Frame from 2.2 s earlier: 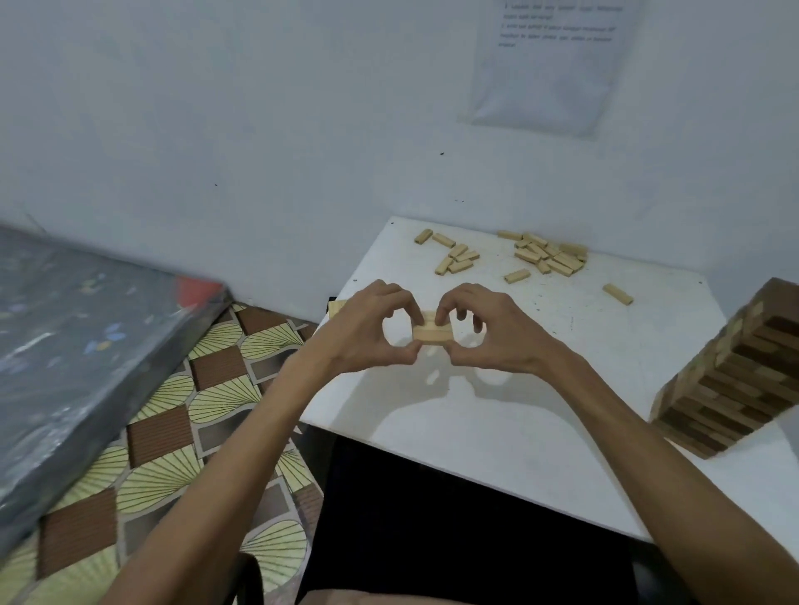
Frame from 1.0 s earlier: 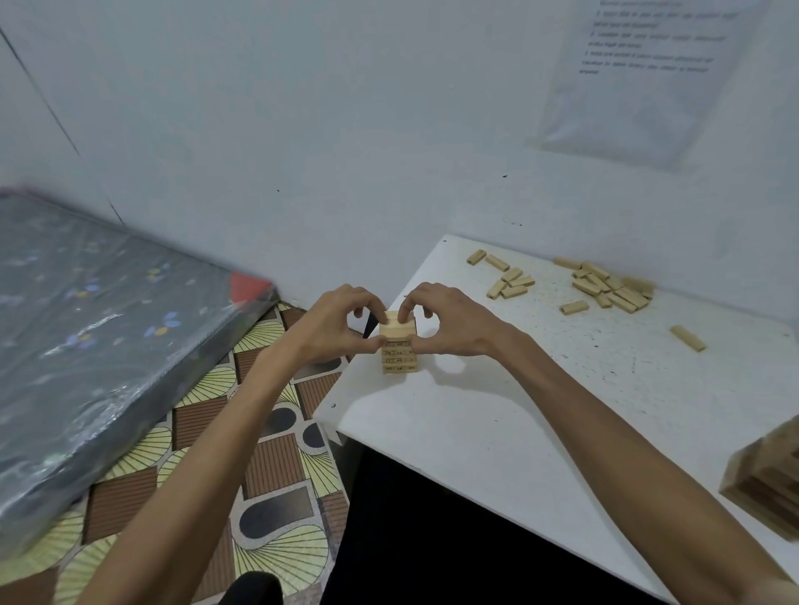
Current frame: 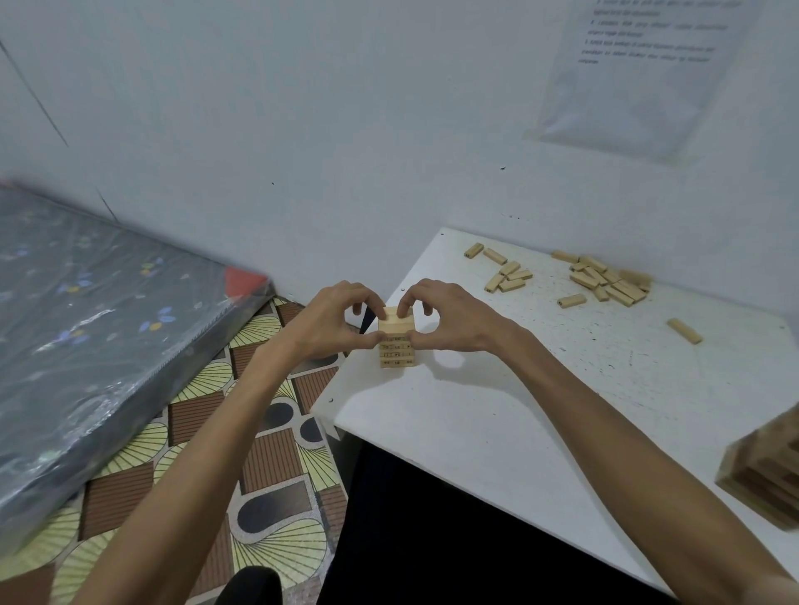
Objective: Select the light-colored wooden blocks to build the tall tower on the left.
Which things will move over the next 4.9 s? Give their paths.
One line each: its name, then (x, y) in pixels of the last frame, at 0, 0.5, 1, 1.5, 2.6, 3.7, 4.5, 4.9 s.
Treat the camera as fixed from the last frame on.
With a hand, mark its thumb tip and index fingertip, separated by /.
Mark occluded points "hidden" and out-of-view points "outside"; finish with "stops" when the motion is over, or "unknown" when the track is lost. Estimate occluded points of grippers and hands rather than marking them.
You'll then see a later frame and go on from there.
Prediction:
left hand: (382, 336)/(383, 317) (380, 337)/(383, 311) (383, 338)/(383, 300) (382, 336)/(385, 303) (382, 343)/(383, 300) (507, 316)/(507, 288) (575, 318)/(579, 299) (573, 301)/(572, 290)
right hand: (410, 337)/(403, 314) (408, 337)/(400, 306) (410, 340)/(399, 297) (407, 336)/(396, 296) (408, 341)/(400, 298) (542, 328)/(544, 303) (644, 345)/(651, 331) (667, 339)/(680, 326)

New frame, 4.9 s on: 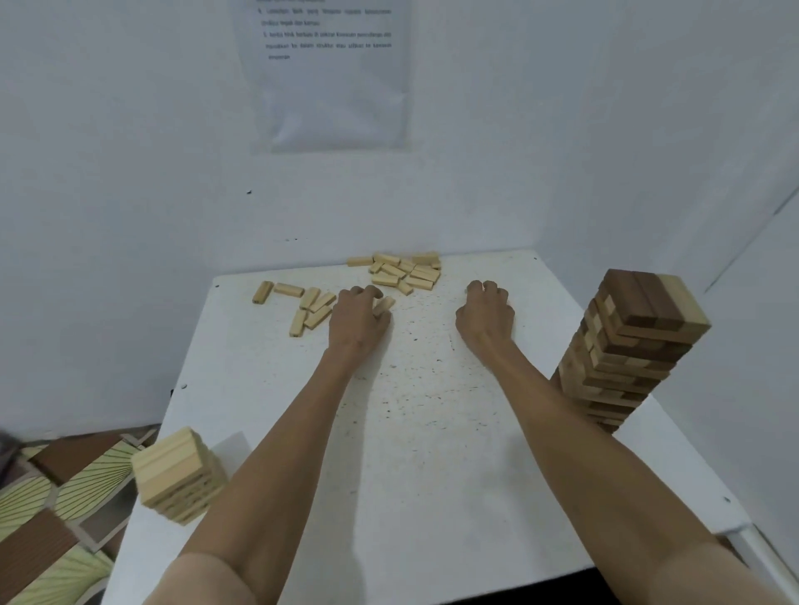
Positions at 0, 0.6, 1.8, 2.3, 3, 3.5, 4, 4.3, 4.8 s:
light wooden block: (484, 291) (471, 293) (423, 394) (402, 459) (383, 456) (404, 456) (400, 459) stops
light wooden block: (383, 306) (386, 284) (385, 380) (375, 446) (369, 444) (383, 451) (384, 455) stops
light wooden block: (385, 281) (382, 276) (377, 375) (367, 442) (357, 442) (367, 457) (370, 460) stops
left hand: (383, 308)/(378, 296) (390, 278)/(388, 276) (384, 387)/(385, 378) (369, 444)/(370, 433) (345, 464)/(361, 435) (369, 479)/(365, 430) (372, 479)/(367, 428) (377, 481)/(370, 430) (389, 483)/(378, 450)
right hand: (470, 308)/(474, 291) (470, 307)/(465, 294) (433, 401)/(424, 387) (416, 460)/(400, 452) (396, 454)/(390, 435) (382, 477)/(387, 418) (395, 483)/(390, 420) (395, 483)/(384, 425) (396, 480)/(390, 448)

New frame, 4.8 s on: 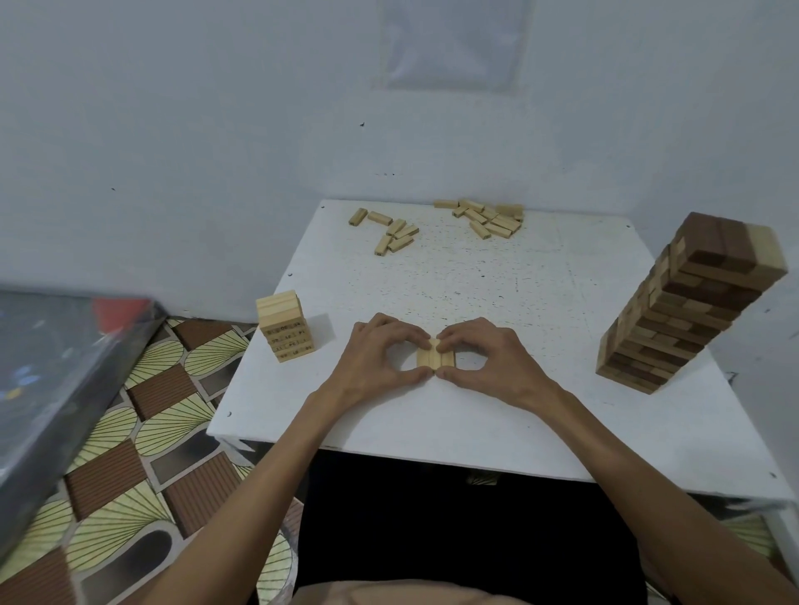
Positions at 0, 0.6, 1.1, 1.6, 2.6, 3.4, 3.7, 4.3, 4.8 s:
light wooden block: (447, 355) (421, 339) (348, 315) (283, 298) (287, 299) stops
light wooden block: (434, 355) (408, 340) (334, 318) (268, 302) (274, 303) stops
light wooden block: (423, 355) (396, 341) (321, 321) (256, 306) (262, 307) stops
left hand: (435, 371)/(431, 347) (409, 358)/(402, 338) (333, 334)/(327, 320) (264, 323)/(255, 285) (268, 323)/(259, 281) (270, 318)/(255, 281) (266, 325)/(249, 282) (276, 328)/(254, 281) (266, 295)/(260, 269)
right hand: (441, 374)/(441, 348) (419, 357)/(417, 333) (348, 333)/(345, 310) (283, 318)/(269, 278) (285, 319)/(273, 280) (282, 319)/(271, 274) (288, 319)/(276, 273) (288, 325)/(277, 282) (295, 305)/(285, 266)

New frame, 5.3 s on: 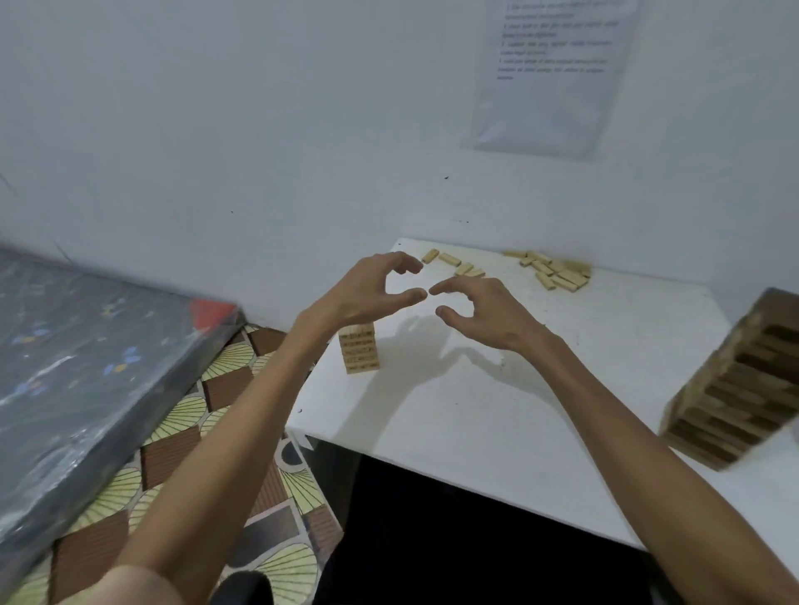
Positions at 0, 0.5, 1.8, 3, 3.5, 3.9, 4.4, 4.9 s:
light wooden block: (542, 268) (542, 268) (523, 261) (524, 274) (499, 328) (483, 383) (487, 384) (492, 387)
pair of light wooden blocks: (554, 282) (554, 282) (551, 280) (548, 291) (523, 366) (507, 408) (504, 402) (499, 403)
left hand: (422, 291)/(419, 268) (495, 305)/(498, 289) (522, 265)/(520, 265) (516, 277)/(518, 277) (489, 335)/(492, 332) (471, 388)/(475, 384) (496, 411)/(487, 379) (489, 413)/(480, 364)
right hand: (441, 308)/(434, 290) (536, 324)/(534, 310) (547, 290)/(562, 285) (544, 296)/(552, 283) (520, 378)/(523, 357) (508, 419)/(505, 404) (512, 420)/(520, 372) (511, 409)/(514, 365)

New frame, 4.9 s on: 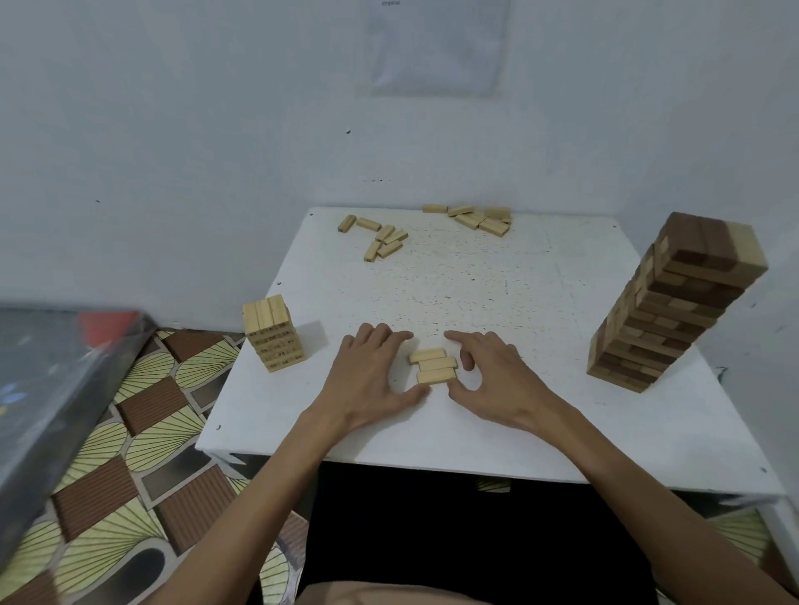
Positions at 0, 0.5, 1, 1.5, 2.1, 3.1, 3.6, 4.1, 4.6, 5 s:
light wooden block: (428, 355) (430, 354) (430, 354) (431, 353) (432, 357) (312, 310) (254, 302) stops
pair of light wooden blocks: (437, 371) (433, 369) (433, 367) (432, 368) (433, 372) (316, 322) (258, 315) stops
left hand: (428, 384)/(413, 333) (422, 377)/(419, 355) (422, 377)/(423, 349) (423, 383)/(419, 364) (425, 388)/(421, 364) (303, 344)/(300, 315) (248, 336)/(246, 307) stops
right hand: (450, 375)/(447, 328) (445, 379)/(431, 351) (445, 375)/(432, 348) (443, 379)/(433, 340) (445, 383)/(440, 362) (334, 333)/(328, 307) (278, 324)/(268, 301) stops

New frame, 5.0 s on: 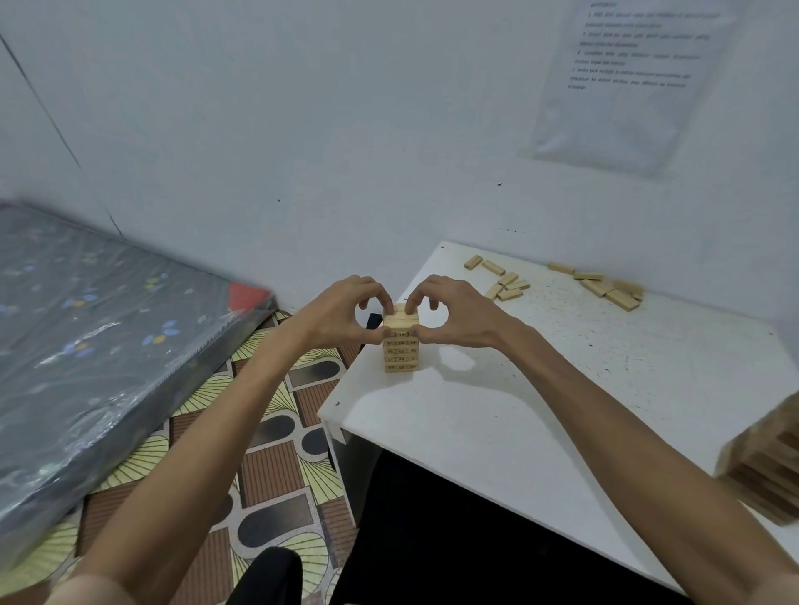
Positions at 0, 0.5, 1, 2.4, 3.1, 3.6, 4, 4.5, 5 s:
left hand: (388, 333)/(389, 312) (391, 333)/(388, 294) (391, 331)/(390, 298) (386, 338)/(384, 299) (394, 338)/(386, 297) (442, 294)/(438, 272) (517, 299)/(517, 282) (574, 299)/(575, 287) (593, 296)/(597, 286)
right hand: (414, 331)/(412, 311) (412, 329)/(408, 294) (410, 333)/(406, 296) (412, 335)/(408, 293) (411, 338)/(408, 296) (460, 306)/(457, 284) (549, 321)/(549, 298) (621, 314)/(625, 300) (624, 312)/(628, 304)

